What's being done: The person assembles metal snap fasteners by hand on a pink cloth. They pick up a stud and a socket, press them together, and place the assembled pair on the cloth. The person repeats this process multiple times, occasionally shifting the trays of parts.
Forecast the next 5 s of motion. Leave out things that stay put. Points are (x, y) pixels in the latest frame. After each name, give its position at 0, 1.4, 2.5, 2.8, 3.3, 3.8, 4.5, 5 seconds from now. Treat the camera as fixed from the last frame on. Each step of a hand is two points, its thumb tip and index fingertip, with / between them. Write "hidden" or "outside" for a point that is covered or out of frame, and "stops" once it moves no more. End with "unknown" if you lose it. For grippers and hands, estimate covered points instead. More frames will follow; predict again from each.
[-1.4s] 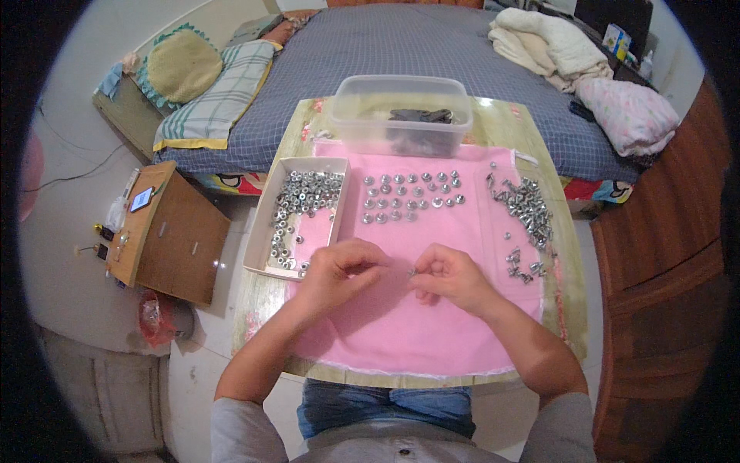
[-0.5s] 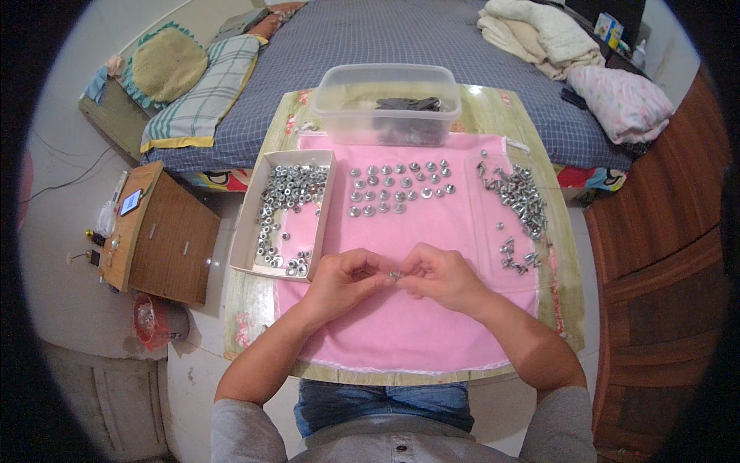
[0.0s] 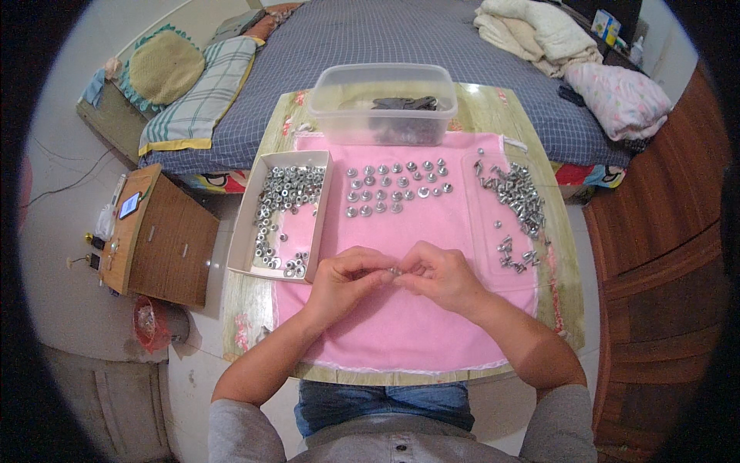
right hand: (399, 281)/(406, 270) (405, 270)/(398, 275) (407, 263)/(402, 289) (407, 264)/(404, 288) (404, 263)/(402, 280) stops

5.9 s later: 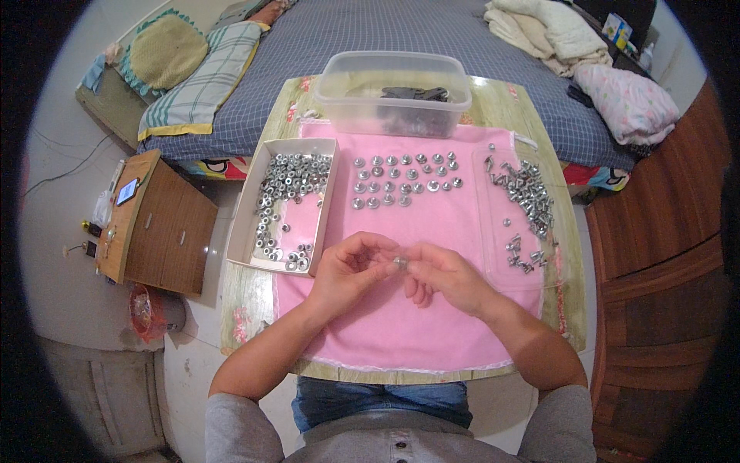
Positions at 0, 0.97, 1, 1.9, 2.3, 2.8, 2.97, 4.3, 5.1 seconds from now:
left hand: (392, 267)/(393, 246) (393, 270)/(393, 247) (394, 271)/(393, 248) (393, 267)/(395, 247) (396, 273)/(399, 253) (398, 277)/(405, 255) (398, 275)/(406, 251) (397, 272)/(403, 259) (397, 270)/(400, 259)
right hand: (413, 260)/(406, 274) (412, 262)/(405, 273) (412, 263)/(405, 273) (415, 259)/(409, 272) (413, 263)/(406, 273) (412, 263)/(405, 276) (412, 259)/(404, 272) (411, 268)/(402, 273) (416, 269)/(417, 258)

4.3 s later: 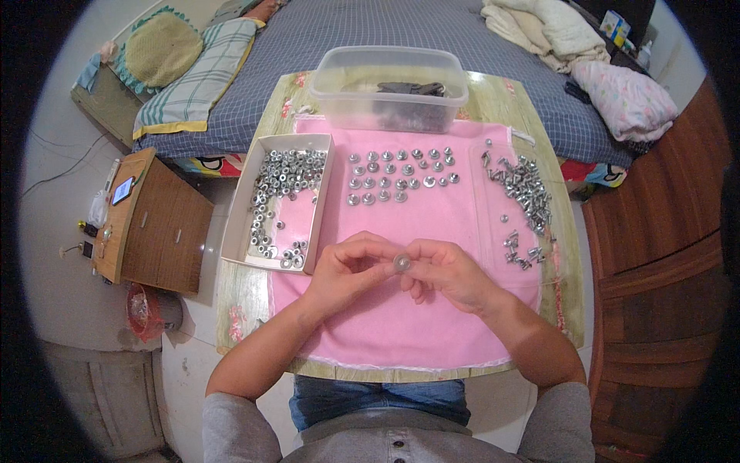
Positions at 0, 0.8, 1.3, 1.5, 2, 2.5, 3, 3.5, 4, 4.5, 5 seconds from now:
right hand: (407, 265)/(399, 270) (412, 266)/(414, 255) (412, 265)/(420, 264) (413, 263)/(418, 264) (412, 261)/(418, 263) (413, 261)/(417, 263) stops

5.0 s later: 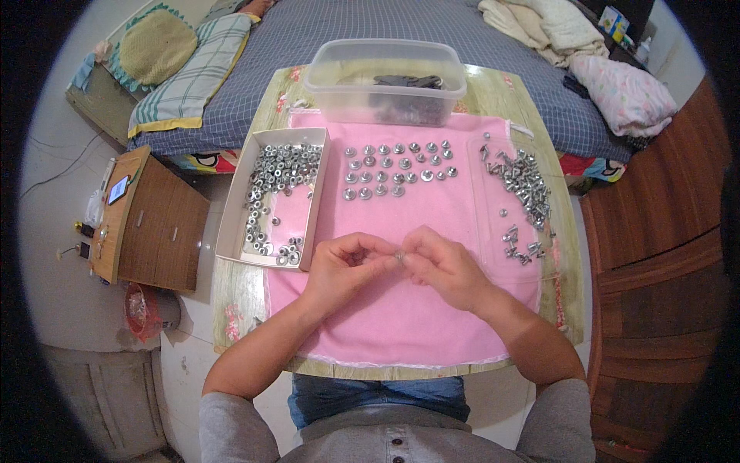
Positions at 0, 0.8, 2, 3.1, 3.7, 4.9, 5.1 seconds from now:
metal screw fastener with nut: (400, 256) (400, 256) (399, 257) (400, 255) (393, 243) (425, 197) (419, 187)
right hand: (408, 254)/(409, 259) (408, 253)/(407, 261) (406, 257)/(410, 256) (412, 246)/(413, 262) (434, 231)/(437, 234) (438, 196)/(439, 193) (431, 185)/(431, 179)

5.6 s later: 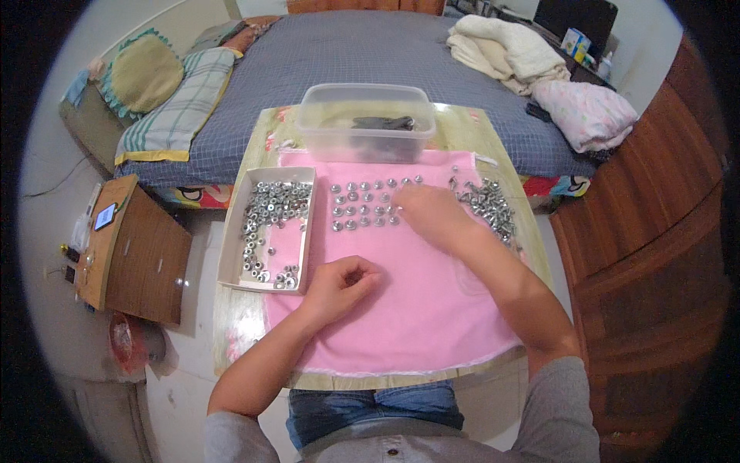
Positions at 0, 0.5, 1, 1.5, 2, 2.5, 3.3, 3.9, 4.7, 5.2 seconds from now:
small metal screw: hidden hidden hidden (425, 243) (396, 258) (394, 261) (393, 263) stops
metal washer: hidden hidden hidden hidden hidden hidden hidden (324, 257) (384, 264) (387, 265)
left hand: (376, 279)/(375, 277) (376, 279)/(374, 276) (374, 279)/(373, 278) (377, 279)/(377, 275) (379, 281)/(379, 276) (283, 258)/(285, 252) (251, 284)/(250, 274) (318, 259)/(318, 252) (383, 271)/(383, 262) (382, 271)/(381, 260)
right hand: (411, 209)/(407, 206) (488, 246)/(488, 241) (486, 244)/(486, 240) (431, 241)/(427, 240) (403, 256)/(400, 254) (399, 258)/(398, 257) (399, 260)/(397, 259) (392, 269)/(391, 265) stops

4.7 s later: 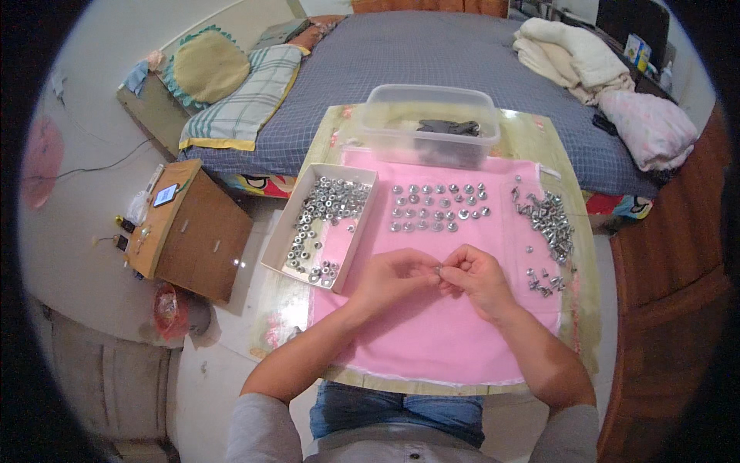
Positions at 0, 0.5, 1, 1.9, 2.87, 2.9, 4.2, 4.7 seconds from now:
left hand: (434, 277)/(436, 268) (434, 277)/(434, 266) (344, 230)/(342, 221) (419, 278)/(424, 263) (422, 280)/(426, 270) stops
right hand: (444, 271)/(446, 268) (445, 276)/(444, 269) (444, 280)/(441, 273) (445, 277)/(443, 271) (440, 278)/(438, 270) (440, 277)/(438, 270) (443, 273)/(434, 278) (444, 271)/(433, 276)

